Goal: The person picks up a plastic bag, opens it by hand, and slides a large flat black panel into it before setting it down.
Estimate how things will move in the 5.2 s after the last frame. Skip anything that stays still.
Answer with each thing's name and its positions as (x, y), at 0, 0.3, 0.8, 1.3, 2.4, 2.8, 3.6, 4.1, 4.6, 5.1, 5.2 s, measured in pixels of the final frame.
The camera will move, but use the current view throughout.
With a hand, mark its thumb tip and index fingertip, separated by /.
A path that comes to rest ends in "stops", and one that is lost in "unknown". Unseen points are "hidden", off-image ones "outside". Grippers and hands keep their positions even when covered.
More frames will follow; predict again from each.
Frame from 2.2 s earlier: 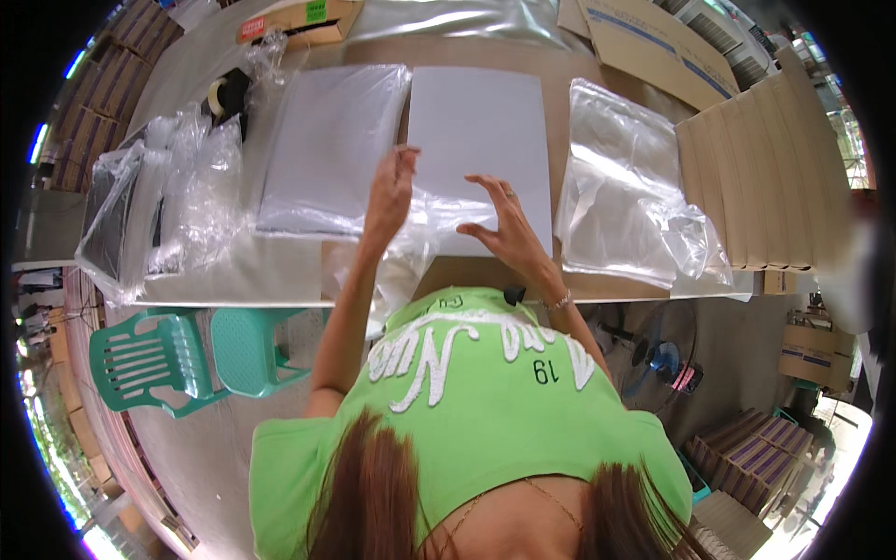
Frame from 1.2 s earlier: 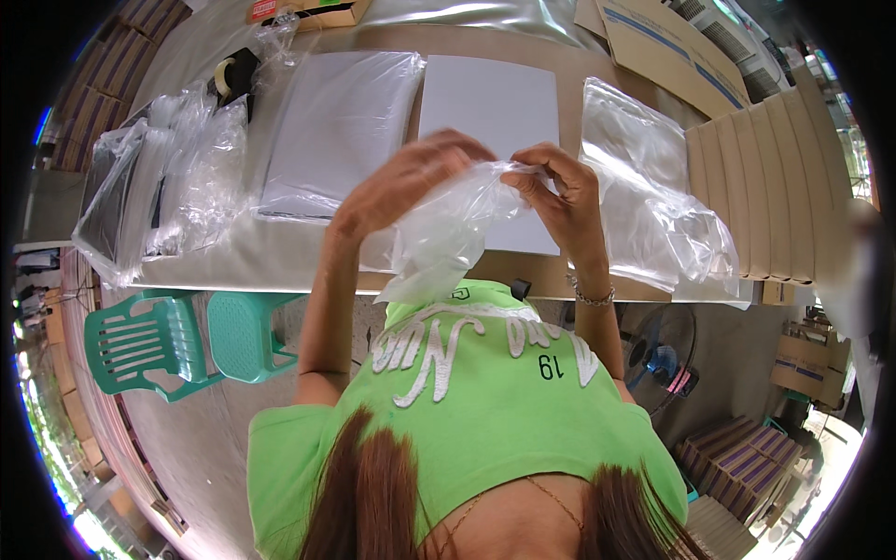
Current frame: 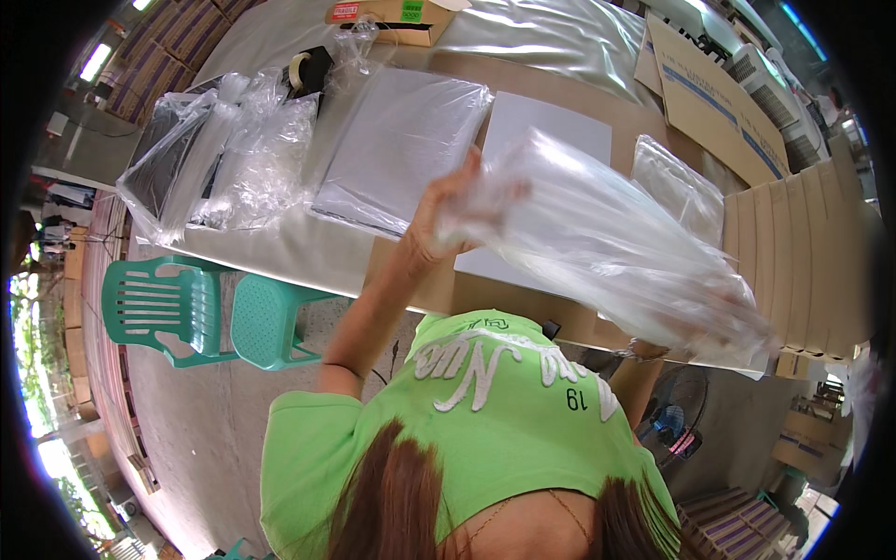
clear plastic bag: (602, 245) (589, 240) (540, 274) (529, 302) (583, 229) (603, 222) (627, 174) (568, 235) (505, 388) (501, 397) (501, 398)
flat black and white panel: (543, 189) (543, 189) (543, 189) (543, 197) (575, 242) (581, 256) (614, 194) (569, 238) (509, 386) (502, 396) (502, 397)
left hand: (464, 158)/(527, 167) (462, 223)/(509, 212) (458, 257)/(460, 244) (452, 288)/(468, 243) (437, 193)/(477, 153) (454, 176)/(461, 123) (446, 99)/(482, 73) (446, 172)/(464, 159) (451, 250)/(454, 244) (457, 242)/(457, 244) (458, 241)/(458, 244)
right hand: (746, 305)/(731, 276) (749, 288)/(739, 260) (613, 295)/(621, 290) (596, 324)/(613, 285) (728, 292)/(733, 266) (768, 308)/(776, 286) (747, 261)/(740, 232) (669, 277)/(660, 262) (619, 308)/(618, 297) (606, 289)/(609, 282) (603, 290)/(608, 285)

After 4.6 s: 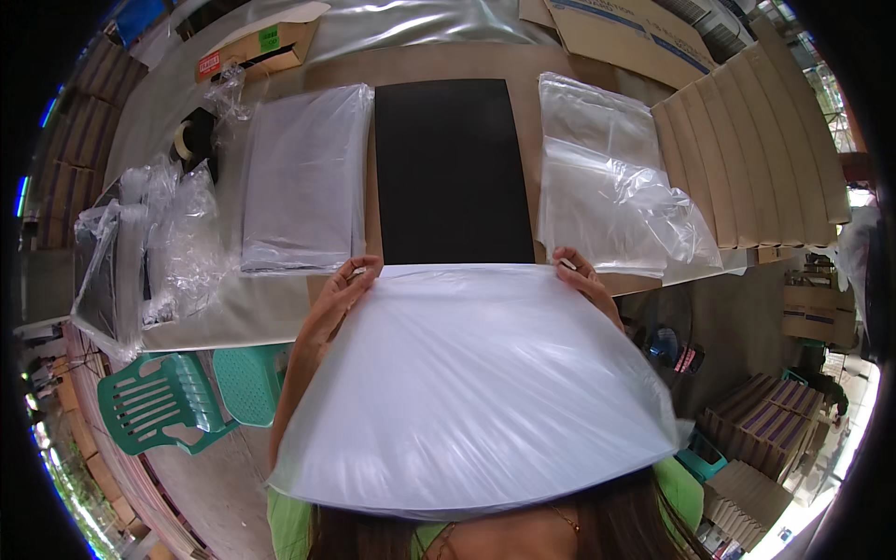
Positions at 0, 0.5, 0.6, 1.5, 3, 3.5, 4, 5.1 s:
clear plastic bag: (473, 385) (482, 387) (483, 388) (479, 398) (298, 186) (304, 181) stops
flat black and white panel: (473, 385) (481, 387) (482, 388) (477, 397) (295, 185) (303, 181) stops
clear plastic bag: (627, 210) (627, 210) (627, 210) (627, 210) (622, 211) (625, 208) (570, 164) (576, 179)
left hand: (371, 272)/(373, 263) (379, 256)/(382, 257) (380, 256)/(382, 256) (392, 294)/(399, 272) (247, 243)/(233, 231) (338, 151)/(331, 118) (498, 148)/(506, 126) (487, 149)/(491, 139)
right hand: (561, 265)/(557, 253) (547, 243)/(549, 233) (545, 244)/(549, 236) (528, 287)/(526, 266) (567, 221)/(566, 211) (649, 158)/(652, 156) (616, 100)/(612, 81) (628, 120)/(633, 112)

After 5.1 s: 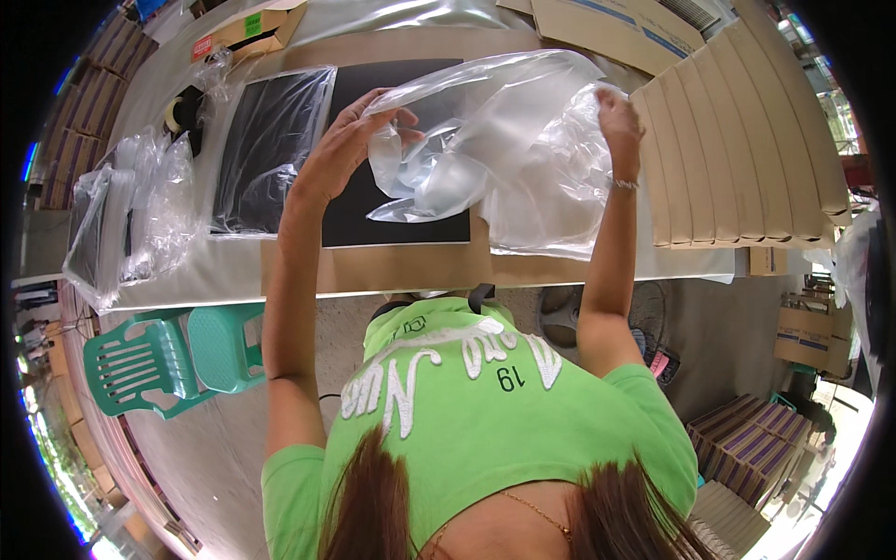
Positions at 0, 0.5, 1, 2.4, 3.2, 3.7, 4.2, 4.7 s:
clear plastic bag: (497, 140) (436, 166) (429, 173) (360, 205) (348, 179) (320, 198) (295, 183) (332, 175)
left hand: (392, 108)/(408, 102) (409, 175)/(417, 105) (301, 165)/(314, 168) (356, 196)/(361, 196) (300, 174)/(302, 168) (304, 138)/(321, 143) (237, 132)/(273, 119) (242, 191)/(285, 187)
right hand: (589, 97)/(598, 90) (504, 69)/(494, 67) (614, 155)/(606, 149) (389, 193)/(379, 167) (436, 129)/(437, 119) (411, 168)/(394, 182) (494, 159)/(439, 148) (536, 131)/(493, 117)

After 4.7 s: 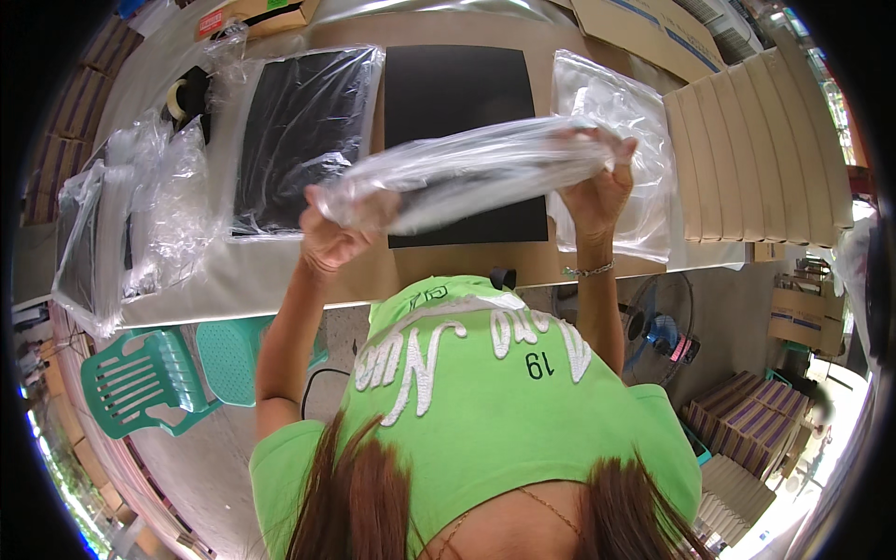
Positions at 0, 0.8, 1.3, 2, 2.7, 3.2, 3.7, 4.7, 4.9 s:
clear plastic bag: (469, 175) (469, 260) (472, 268) (471, 247) (449, 467) (478, 336) (496, 335) (475, 374) (473, 378)
flat black and white panel: (462, 126) (462, 126) (471, 148) (474, 149) (453, 325) (489, 253) (554, 243) (481, 367) (477, 373)
left hand: (301, 185)/(364, 181) (368, 279)/(394, 219) (379, 293)/(402, 233) (354, 261)/(373, 212) (177, 387)/(152, 314) (268, 345)/(268, 286) (259, 319)/(297, 243) (381, 288)/(391, 258) (382, 275)/(392, 252)
right hand: (638, 147)/(610, 130) (560, 252)/(559, 220) (549, 263)/(551, 220) (593, 247)/(585, 215) (760, 319)/(778, 283) (724, 298)/(725, 265) (722, 319)/(717, 280) (596, 288)/(583, 255) (572, 280)/(564, 255)

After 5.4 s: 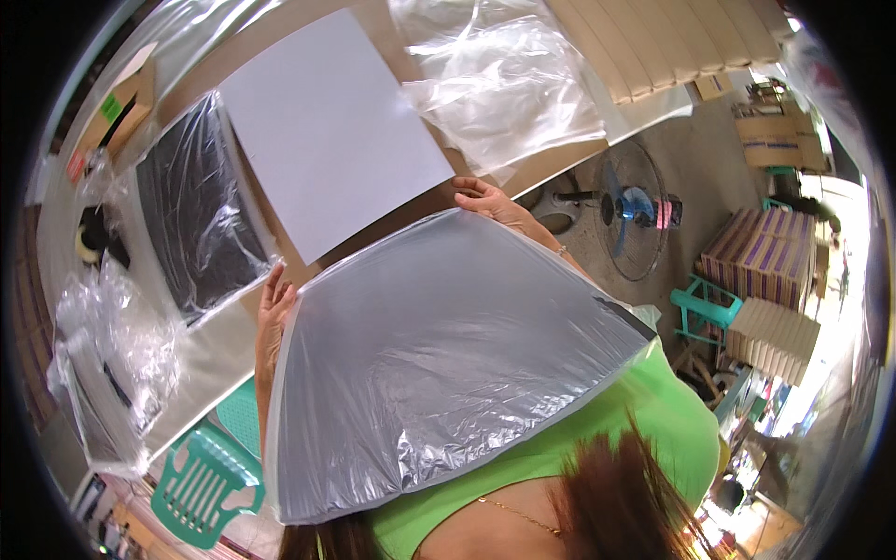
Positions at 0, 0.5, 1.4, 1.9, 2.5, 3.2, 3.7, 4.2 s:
clear plastic bag: (441, 364) (438, 360) (451, 345) (253, 152) (198, 217) (201, 210) stops
flat black and white panel: (441, 364) (438, 360) (451, 345) (256, 150) (200, 216) stops
clear plastic bag: (501, 98) (501, 98) (501, 98) (501, 98) (509, 104) (504, 112) (436, 151) (414, 148)
left hand: (291, 292)/(281, 268) (295, 293)/(286, 271) (318, 299)/(307, 273) (207, 253)/(204, 237) (166, 290)/(164, 282) (207, 193)/(198, 173) (373, 160)/(379, 129) (293, 132)/(385, 143)
right hand: (460, 197)/(455, 185) (470, 208)/(460, 183) (464, 223)/(447, 213) (379, 186)/(372, 179) (518, 111)/(521, 96) (494, 106)/(508, 110) (471, 52)/(497, 93) (487, 45)/(484, 84)

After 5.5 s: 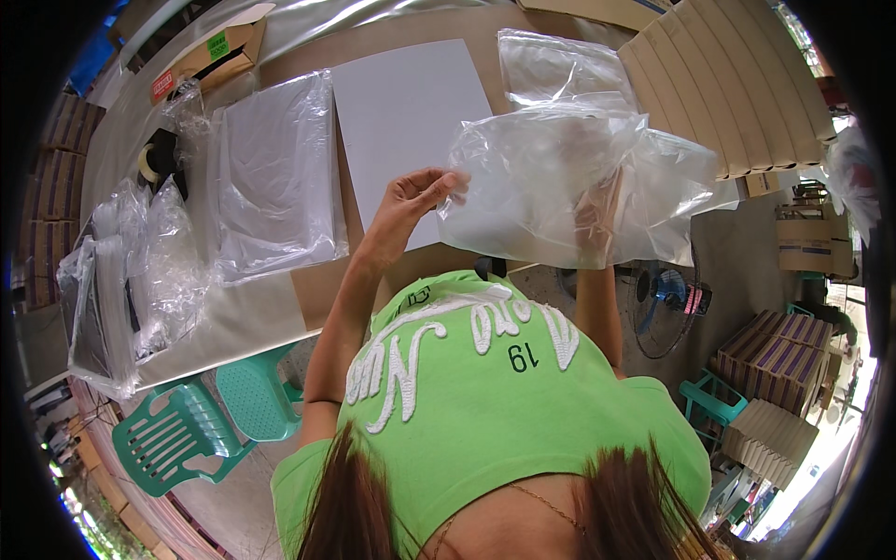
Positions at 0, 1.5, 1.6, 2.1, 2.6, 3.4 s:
clear plastic bag: (574, 189) (510, 193) (509, 208) (521, 216) (421, 193) (446, 181)
left hand: (450, 180)/(462, 180) (375, 141)/(364, 134) (446, 171)/(433, 135) (376, 172)/(408, 167) (307, 172)/(345, 145) (353, 210)/(343, 199)
right hand: (598, 156)/(577, 146) (541, 147)/(541, 144) (505, 148)/(505, 146) (634, 168)/(608, 173) (542, 153)/(515, 173) (555, 167)/(540, 152)

